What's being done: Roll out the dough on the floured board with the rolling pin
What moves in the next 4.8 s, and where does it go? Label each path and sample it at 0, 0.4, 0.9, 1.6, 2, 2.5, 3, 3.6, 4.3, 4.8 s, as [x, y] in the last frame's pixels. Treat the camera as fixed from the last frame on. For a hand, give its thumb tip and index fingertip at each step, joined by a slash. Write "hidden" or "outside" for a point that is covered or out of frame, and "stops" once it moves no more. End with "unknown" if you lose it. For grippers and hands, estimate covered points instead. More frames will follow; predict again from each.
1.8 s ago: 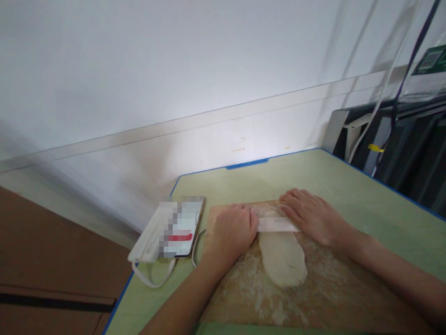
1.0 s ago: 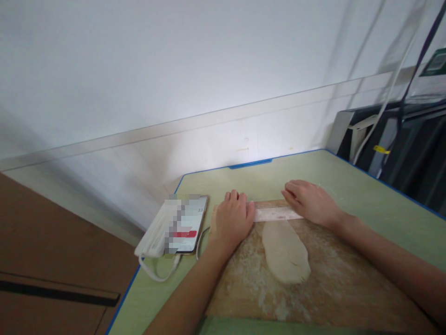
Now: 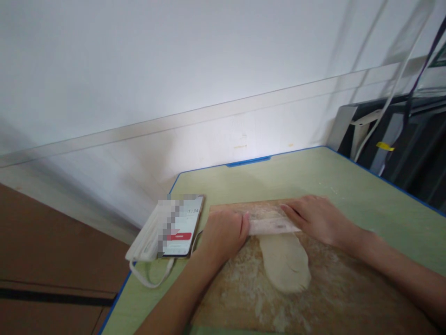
floured wooden rolling pin: [272, 225] [271, 222] [271, 219] stops
left hand: [247, 215]/[239, 230] [245, 209]/[241, 213] [245, 207]/[242, 211] [243, 205]/[239, 212] [243, 205]/[239, 210] [243, 204]/[239, 209] [242, 206]/[238, 210] stops
right hand: [282, 207]/[292, 221] [281, 203]/[284, 209] [282, 197]/[288, 207] [283, 197]/[287, 205] [281, 199]/[286, 207] [283, 197]/[289, 207] [285, 198]/[288, 206] [284, 198]/[287, 206] [284, 200]/[287, 208] [284, 202]/[285, 209]

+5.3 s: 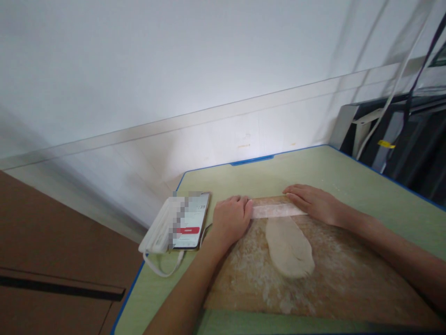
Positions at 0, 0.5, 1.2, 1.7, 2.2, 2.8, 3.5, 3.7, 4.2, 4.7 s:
floured wooden rolling pin: [275, 210] [276, 211] [275, 210] [275, 210] [276, 210] [277, 217] [277, 213] [276, 209] [274, 200] [275, 201]
left hand: [251, 201]/[248, 205] [251, 204]/[250, 204] [249, 204]/[248, 207] [249, 204]/[247, 209] [250, 204]/[248, 208] [250, 207]/[243, 219] [253, 202]/[247, 213] [253, 198]/[246, 208] [248, 186]/[244, 194] [247, 187]/[244, 195]
right hand: [287, 196]/[282, 200] [289, 197]/[284, 200] [290, 197]/[300, 208] [290, 199]/[299, 210] [291, 198]/[302, 210] [291, 204]/[301, 217] [287, 198]/[295, 209] [284, 195]/[292, 205] [279, 182]/[287, 192] [280, 181]/[287, 191]

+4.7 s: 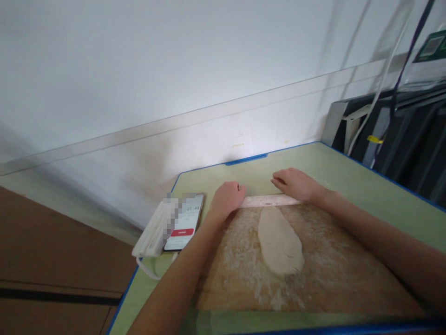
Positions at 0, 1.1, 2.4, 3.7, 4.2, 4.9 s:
floured wooden rolling pin: [269, 200] [264, 211] [262, 214] [261, 202] [263, 207] [264, 222]
left hand: [241, 186]/[238, 195] [250, 224]/[242, 216] [251, 218]/[244, 230] [237, 195]/[234, 203] [243, 208]/[246, 200] [245, 234]/[252, 207]
right hand: [273, 179]/[280, 190] [281, 200]/[289, 208] [264, 187]/[263, 191] [276, 186]/[278, 195] [282, 205]/[269, 193] [285, 225]/[265, 209]

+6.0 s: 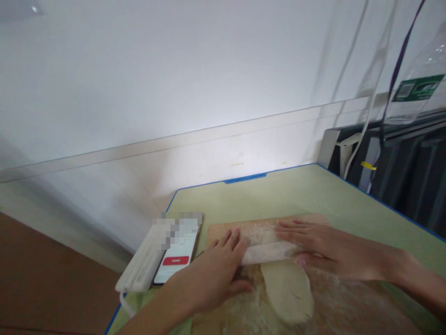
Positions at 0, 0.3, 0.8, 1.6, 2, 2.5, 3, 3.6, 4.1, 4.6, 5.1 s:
floured wooden rolling pin: [268, 252] [267, 251] [267, 234] [268, 252] [268, 238] [266, 241] [269, 241] [269, 235] [269, 247] [268, 235] [265, 235]
flattened oval dough: [287, 284] [288, 285] [286, 282] [294, 294] [293, 289] stops
left hand: [251, 294]/[250, 240] [250, 271]/[253, 238] [247, 233]/[245, 226] [253, 267]/[255, 242] [244, 236]/[243, 229] [247, 246]/[244, 230] [257, 247]/[252, 231] [251, 240]/[247, 228] [256, 259]/[248, 234] [247, 237]/[246, 224] [243, 236]/[240, 225]
right hand: [297, 264]/[273, 236] [291, 259]/[269, 236] [277, 223]/[269, 212] [291, 262]/[267, 240] [283, 231]/[270, 221] [288, 252]/[267, 229] [288, 255]/[264, 232] [282, 233]/[268, 219] [288, 256]/[267, 231] [281, 230]/[269, 222] [282, 244]/[281, 231]

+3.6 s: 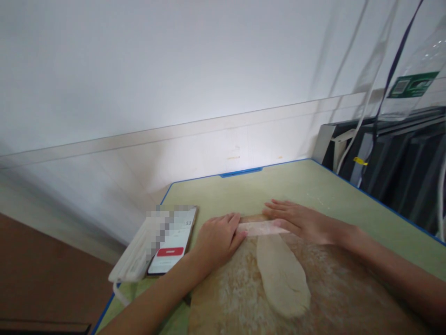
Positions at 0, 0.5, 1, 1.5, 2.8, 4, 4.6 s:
floured wooden rolling pin: [262, 227] [262, 238] [261, 227] [258, 227] [264, 236] stops
left hand: [245, 231]/[240, 220] [249, 250]/[242, 226] [241, 229]/[240, 217] [237, 228]/[234, 218] [247, 247]/[242, 227] [247, 246]/[244, 230] [244, 245]/[243, 232]
right hand: [275, 225]/[262, 212] [279, 246]/[260, 223] [274, 222]/[262, 214] [274, 235]/[274, 223] [286, 245]/[267, 222] [287, 247]/[269, 223] [283, 244]/[267, 221]

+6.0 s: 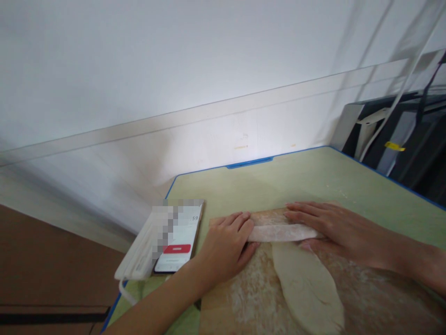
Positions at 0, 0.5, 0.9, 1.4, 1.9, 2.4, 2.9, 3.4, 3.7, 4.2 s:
floured wooden rolling pin: [280, 233] [280, 232] [278, 234] [279, 227] [277, 232] [279, 233] [278, 228] [277, 225] [279, 223] [279, 230]
left hand: [255, 243]/[254, 227] [256, 243]/[254, 223] [263, 252]/[249, 220] [259, 233]/[251, 211] [266, 241]/[251, 215] [270, 245]/[254, 216] [263, 233]/[253, 215] [261, 226]/[250, 222] [259, 222]/[248, 222] [271, 249]/[257, 218]
right hand: [304, 244]/[285, 218] [303, 241]/[283, 216] [305, 243]/[283, 214] [294, 221]/[281, 211] [294, 230]/[279, 208] [294, 229]/[281, 207] [291, 221]/[281, 205] [287, 210]/[292, 216] [286, 206]/[293, 215] [289, 211]/[290, 218]

